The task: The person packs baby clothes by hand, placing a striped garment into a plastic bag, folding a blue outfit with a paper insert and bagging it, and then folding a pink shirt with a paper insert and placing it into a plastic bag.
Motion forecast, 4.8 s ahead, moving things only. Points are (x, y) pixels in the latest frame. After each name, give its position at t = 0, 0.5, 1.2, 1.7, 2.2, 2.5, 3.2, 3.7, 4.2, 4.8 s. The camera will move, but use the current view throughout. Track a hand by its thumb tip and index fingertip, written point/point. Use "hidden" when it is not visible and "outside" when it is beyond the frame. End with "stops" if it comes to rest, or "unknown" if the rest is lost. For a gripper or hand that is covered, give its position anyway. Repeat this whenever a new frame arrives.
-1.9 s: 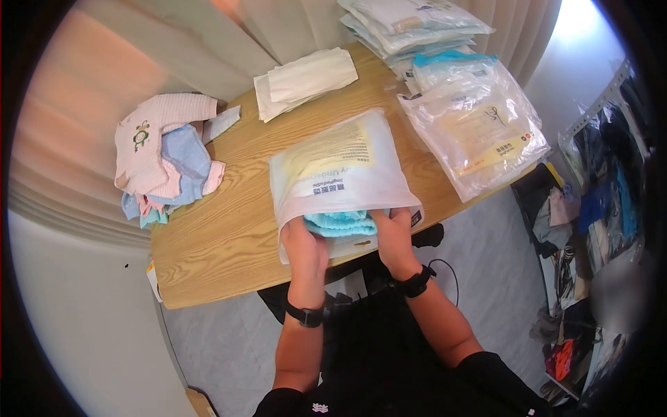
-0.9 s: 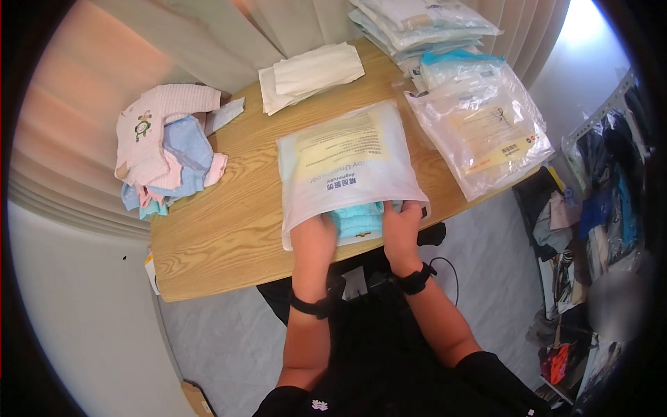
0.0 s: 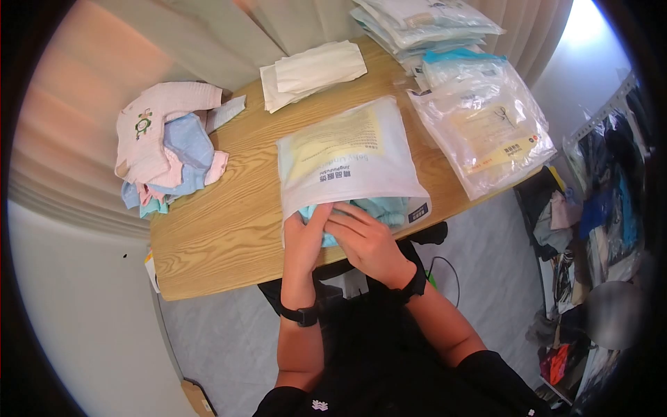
frosted plastic bag with yellow label: (347, 164) (341, 164) (342, 151) (321, 130) (326, 130) (329, 128) (332, 120) (332, 117) (332, 151) (349, 168)
folded light blue outfit: (360, 208) (349, 219) (346, 202) (336, 178) (342, 174) (348, 171) (349, 172) (344, 162) (351, 202) (381, 243)
left hand: (322, 202)/(316, 189) (306, 205)/(299, 190) (318, 196)/(314, 171) (297, 195)/(306, 165) (325, 182)/(310, 162) (323, 179)/(303, 163) (291, 159)/(304, 144) (335, 170)/(323, 148) (345, 215)/(343, 190) (348, 221)/(357, 210)
right hand: (340, 237)/(326, 225) (374, 197)/(378, 175) (388, 177)/(374, 161) (405, 168)/(372, 147) (354, 172)/(349, 154) (345, 192)/(353, 168) (373, 179)/(359, 155) (345, 170)/(342, 151) (392, 179)/(369, 155) (400, 228)/(385, 211)

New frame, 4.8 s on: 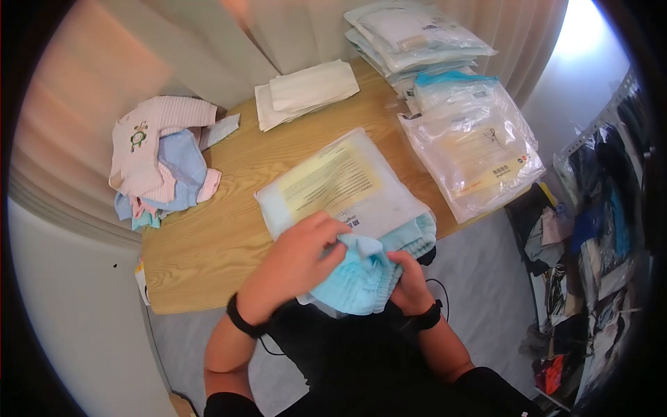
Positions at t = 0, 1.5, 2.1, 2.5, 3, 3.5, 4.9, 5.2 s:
frosted plastic bag with yellow label: (339, 193) (349, 197) (327, 213) (328, 218) (319, 226) (313, 222) (321, 239) (309, 242)
folded light blue outfit: (370, 266) (355, 239) (358, 255) (371, 246) (375, 224) (363, 224) (344, 247) (350, 253)
left hand: (337, 245)/(346, 235) (343, 221)/(346, 202) (323, 276)/(297, 246) (314, 275)/(300, 265) (327, 283)/(325, 277) (311, 286)/(309, 278) (331, 273)/(336, 256) (336, 273)/(337, 253)
right hand: (389, 251)/(374, 234) (361, 213)/(352, 199) (375, 221)/(390, 196) (347, 293)/(336, 272) (332, 250)/(338, 230) (289, 239)/(284, 223) (352, 200)/(341, 188) (336, 259)/(321, 250)

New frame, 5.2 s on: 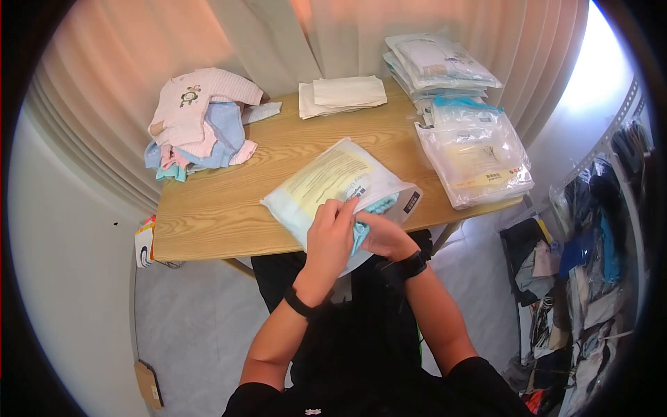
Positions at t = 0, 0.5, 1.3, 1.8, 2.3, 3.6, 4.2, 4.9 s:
frosted plastic bag with yellow label: (336, 188) (345, 195) (343, 195) (315, 173) (322, 168) (316, 190) (313, 177) (295, 166)
folded light blue outfit: (363, 214) (345, 208) (343, 196) (309, 183) (321, 179) (310, 193) (313, 177) (320, 173)
left hand: (351, 219)/(356, 200) (334, 239)/(347, 211) (310, 242)/(321, 225) (247, 143)/(258, 144) (297, 205)/(285, 186) (268, 192)/(262, 171) (291, 225)/(296, 205) (301, 168)/(299, 163)
right hand: (350, 215)/(338, 208) (358, 202)/(345, 193) (392, 189)/(383, 180) (364, 194)/(368, 171) (364, 172)/(380, 151) (362, 196)/(374, 178) (333, 204)/(324, 189) (317, 137)/(322, 136)

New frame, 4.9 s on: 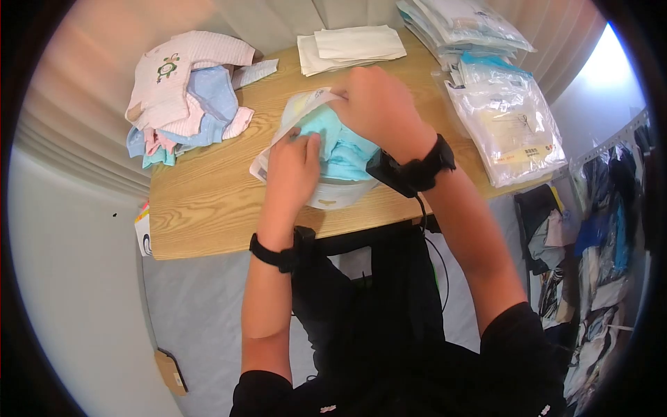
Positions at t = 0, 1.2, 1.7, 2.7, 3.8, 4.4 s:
frosted plastic bag with yellow label: (307, 141) (342, 116) (332, 117) stops
folded light blue outfit: (339, 146) (361, 126) (336, 118) (331, 127) (339, 131) (331, 129)
left hand: (315, 142)/(310, 134) (341, 172)/(316, 140) (340, 179)/(314, 147) (334, 177)/(318, 153) (317, 158)/(303, 150) (352, 158)/(345, 136)
right hand: (337, 102)/(342, 101) (323, 146)/(330, 144) (308, 127)/(309, 117) (312, 135)/(309, 126) (398, 146)/(405, 124) (388, 142)/(389, 130)

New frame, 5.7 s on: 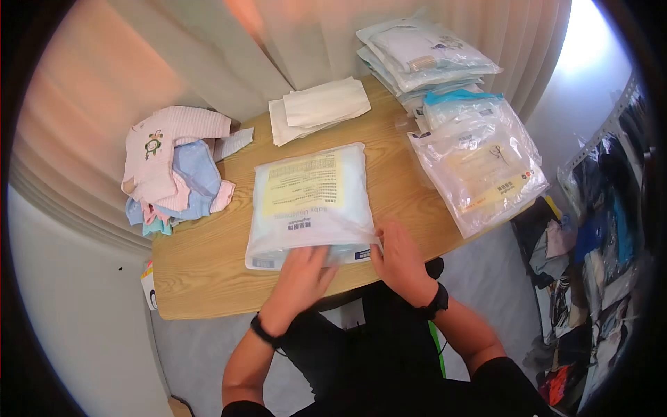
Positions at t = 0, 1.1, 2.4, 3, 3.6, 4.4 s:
frosted plastic bag with yellow label: (311, 203) (323, 200) (446, 4) (417, 39) (423, 37) (423, 37)
folded light blue outfit: (311, 208) (325, 218) (447, 6) (417, 39) (423, 37) (423, 37)
pink baby shirt: (155, 151) (155, 151) (155, 151) (155, 151) (155, 151) (154, 119)
left hand: (336, 269)/(336, 243) (270, 229)/(258, 204) (321, 202)/(337, 205) (324, 208)/(340, 207) (223, 181)/(224, 175) (101, 130)/(99, 118)
right hand: (378, 246)/(380, 231) (372, 229)/(377, 171) (458, 13)/(457, 17) (439, 34)/(435, 59) (351, 261)/(351, 237) (357, 260)/(358, 239)

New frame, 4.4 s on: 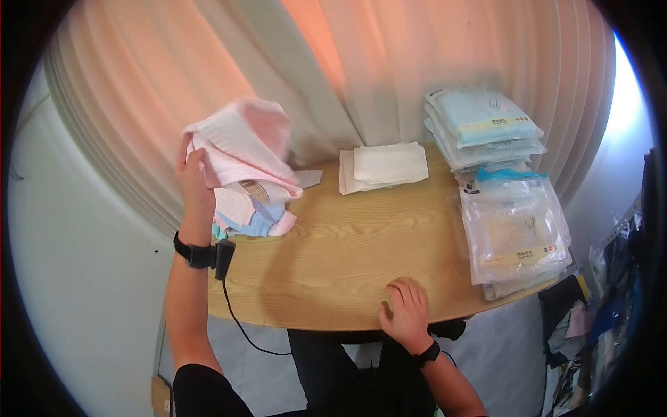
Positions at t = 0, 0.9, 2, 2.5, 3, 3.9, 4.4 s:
pink baby shirt: (242, 146) (354, 276) (333, 262) (333, 262) (333, 262) (333, 262) (336, 268)
white paper insert: (390, 164) (390, 164) (385, 160) (347, 167) (348, 229) (354, 249) (351, 253)
left hand: (197, 144)/(195, 131) (277, 289)/(282, 278) (295, 250)/(311, 238) (292, 250)/(312, 238) (294, 249)/(313, 238) (297, 249)/(304, 227) (289, 248)/(292, 249)
right hand: (385, 305)/(391, 289) (394, 298)/(393, 267) (370, 195)/(370, 181) (334, 165)/(322, 154) (355, 255)/(344, 217) (342, 290)/(363, 271) (332, 294)/(353, 276)

